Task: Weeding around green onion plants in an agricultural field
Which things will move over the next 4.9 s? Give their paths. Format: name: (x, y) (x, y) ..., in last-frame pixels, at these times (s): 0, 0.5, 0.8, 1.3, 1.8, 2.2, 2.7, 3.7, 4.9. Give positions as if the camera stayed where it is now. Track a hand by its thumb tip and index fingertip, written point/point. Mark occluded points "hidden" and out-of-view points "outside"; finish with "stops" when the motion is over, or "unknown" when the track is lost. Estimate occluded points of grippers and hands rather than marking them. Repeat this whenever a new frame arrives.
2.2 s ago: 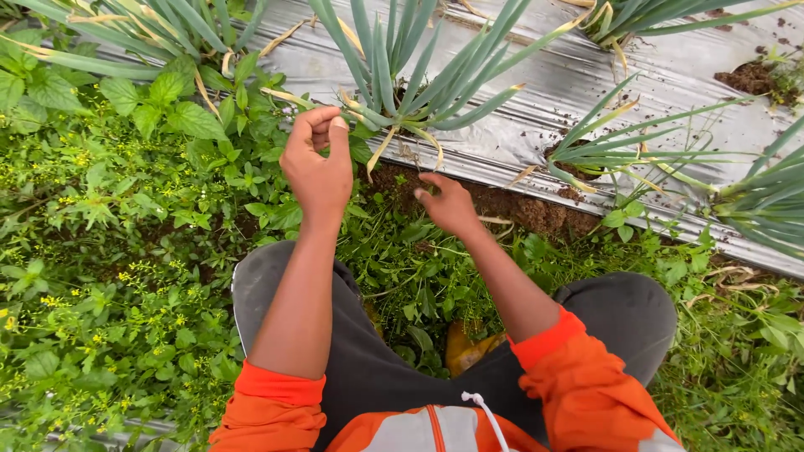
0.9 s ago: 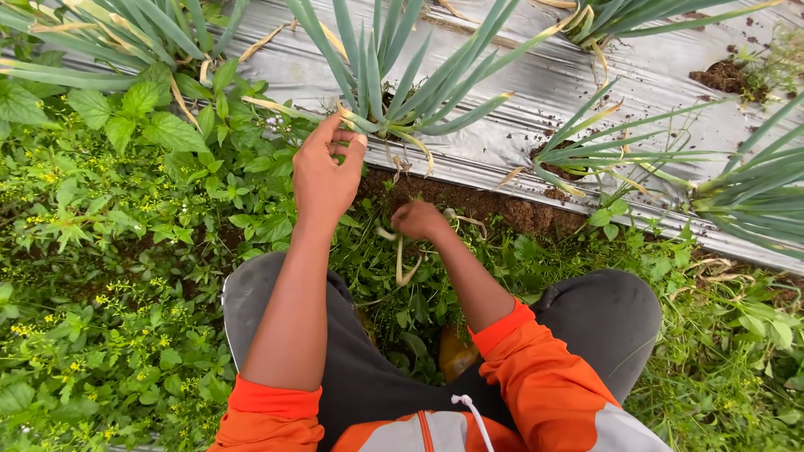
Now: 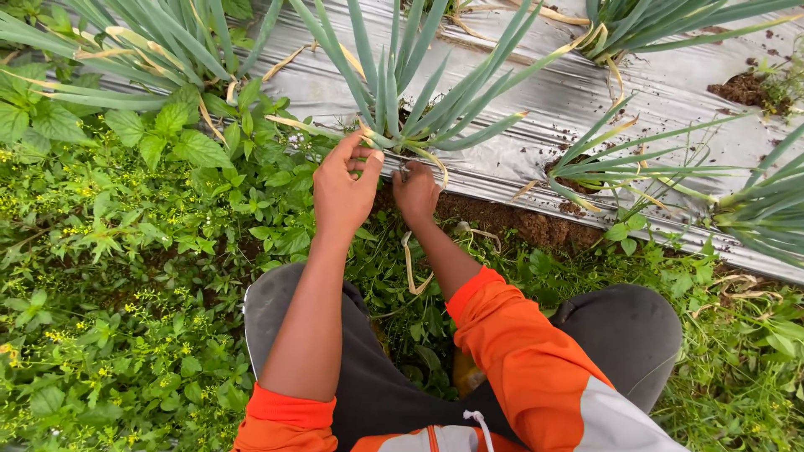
left hand: (375, 156)/(363, 133) (374, 155)/(360, 134) (372, 154)/(361, 131) (374, 156)/(362, 133) (369, 154)/(355, 133) (368, 153)/(353, 133) (361, 154)/(353, 134) (276, 163)/(265, 143) (266, 170)/(260, 153)
right hand: (398, 172)/(407, 167) (392, 237)/(392, 239) (437, 218)/(432, 220) (420, 160)/(415, 137) (412, 139)/(414, 128) (417, 154)/(413, 153) (510, 168)/(507, 174) (303, 220)/(302, 181) (340, 273)/(346, 268)

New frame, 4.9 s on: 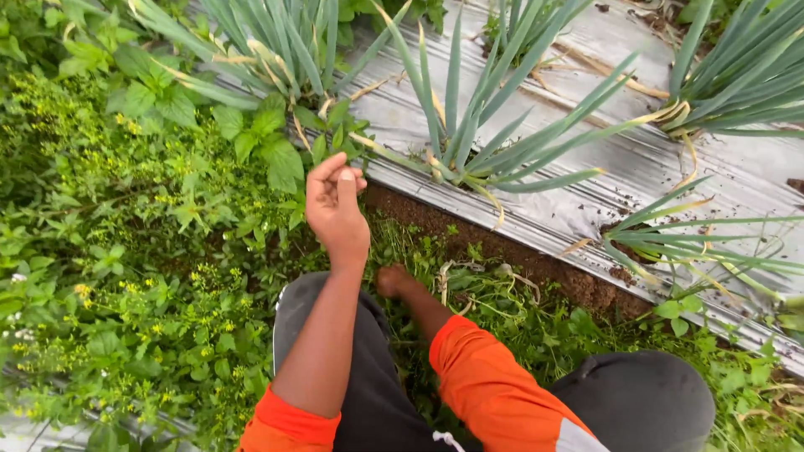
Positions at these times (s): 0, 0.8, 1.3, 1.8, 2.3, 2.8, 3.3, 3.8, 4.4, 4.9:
left hand: (346, 172)/(345, 157) (365, 163)/(363, 148) (381, 165)/(379, 153) (423, 210)/(399, 190) (397, 199)/(382, 182) (407, 171)/(405, 157) (419, 175)/(412, 172) (428, 180)/(418, 165) (436, 178)/(426, 171) (438, 177)/(425, 185)
right hand: (373, 285)/(379, 281) (440, 242)/(448, 225) (441, 258)/(444, 261) (487, 291)/(477, 281) (508, 239)/(530, 209) (507, 242)/(533, 210) (501, 243)/(528, 210) (507, 244)/(530, 209) (513, 245)/(534, 210) (515, 247)/(536, 208)

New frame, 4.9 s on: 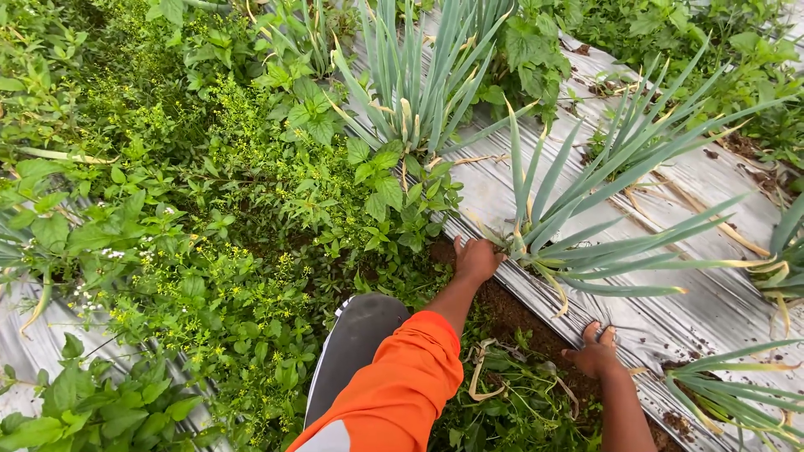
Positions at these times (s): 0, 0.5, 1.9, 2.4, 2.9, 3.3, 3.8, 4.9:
left hand: (506, 255)/(491, 259) (505, 254)/(501, 250) (511, 317)/(512, 306) (500, 254)/(496, 252) (501, 248)/(495, 242) (499, 249)/(496, 244) (506, 234)/(508, 227) (507, 234)/(501, 237)

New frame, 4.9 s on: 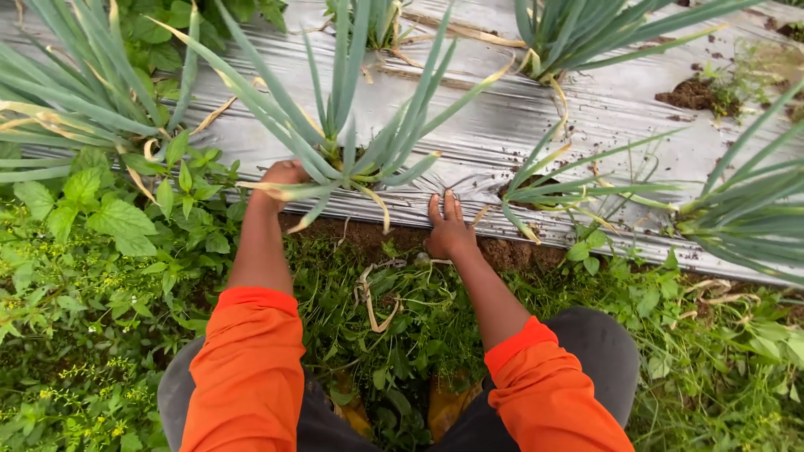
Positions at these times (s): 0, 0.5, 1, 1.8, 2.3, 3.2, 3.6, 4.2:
left hand: (314, 168)/(313, 174) (207, 171)/(208, 174) (287, 261)/(245, 257) (345, 248)/(325, 224) (346, 249)/(326, 224) (352, 252)/(335, 224) stops
right hand: (422, 243)/(434, 199) (426, 241)/(434, 200) (426, 240)/(435, 199) (382, 192)/(381, 190) (374, 178)/(379, 182) (382, 173)/(386, 174) (406, 158)/(408, 163) (413, 172)/(411, 175)

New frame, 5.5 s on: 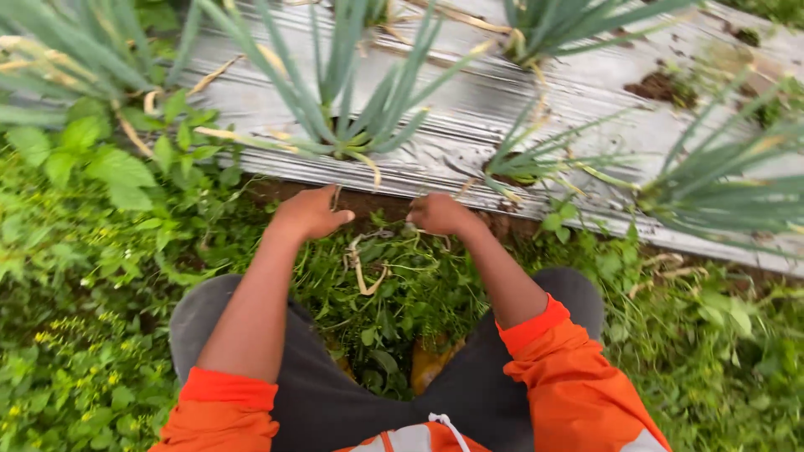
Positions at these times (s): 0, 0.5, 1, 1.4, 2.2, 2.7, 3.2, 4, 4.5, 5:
thin dried tan onion leaf: (540, 85) (540, 85) (540, 85) (540, 85) (540, 85) (540, 85) (536, 116) (532, 119) (535, 118) (662, 171)
left hand: (351, 214)/(334, 193) (350, 222)/(331, 195) (357, 225)/(337, 197) (358, 225)/(338, 198) (358, 224)/(341, 195) (368, 227)/(350, 193) (368, 227)/(349, 198) (368, 207)/(357, 187) (367, 205)/(359, 184) (368, 221)/(351, 191)
right hand: (412, 217)/(414, 217) (485, 230)/(484, 220) (470, 181)/(477, 195) (471, 186)/(475, 189) (462, 248)/(450, 221) (593, 59)/(583, 64) (534, 68)/(530, 76) (539, 79)/(545, 76) (544, 77)/(537, 77) (662, 108)/(656, 127)

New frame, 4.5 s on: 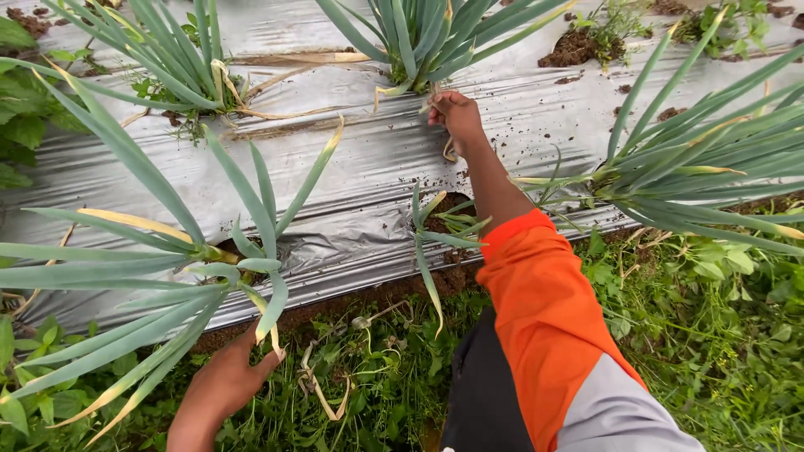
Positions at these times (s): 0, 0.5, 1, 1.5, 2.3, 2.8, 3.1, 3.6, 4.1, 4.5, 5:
thin dried tan onion leaf: (448, 146) (607, 177) (587, 260) hidden hidden hidden hidden hidden hidden hidden hidden
long pale yellow-green onion leaf: (553, 181) (553, 181) (553, 181) (535, 184) (567, 223) (499, 289) (354, 422) (331, 405) stops
left hand: (280, 352)/(268, 318) (283, 381)/(258, 338) (285, 407)/(256, 359) (288, 397)/(255, 356) (285, 406)/(255, 361) (269, 417)/(240, 371) (260, 419)/(233, 377) (266, 409)/(243, 376) (263, 413)/(243, 375) (231, 380)/(222, 348) (147, 399)/(131, 368)
right hand: (441, 98)/(433, 101) (583, 102)/(583, 127) (583, 231)/(593, 242) (562, 212)/(567, 173) (600, 249)/(618, 265) (533, 313)/(527, 295) (379, 434)/(360, 396) (362, 402)/(343, 374) (356, 396)/(339, 371) (353, 379)/(334, 370) (352, 368)/(335, 368)

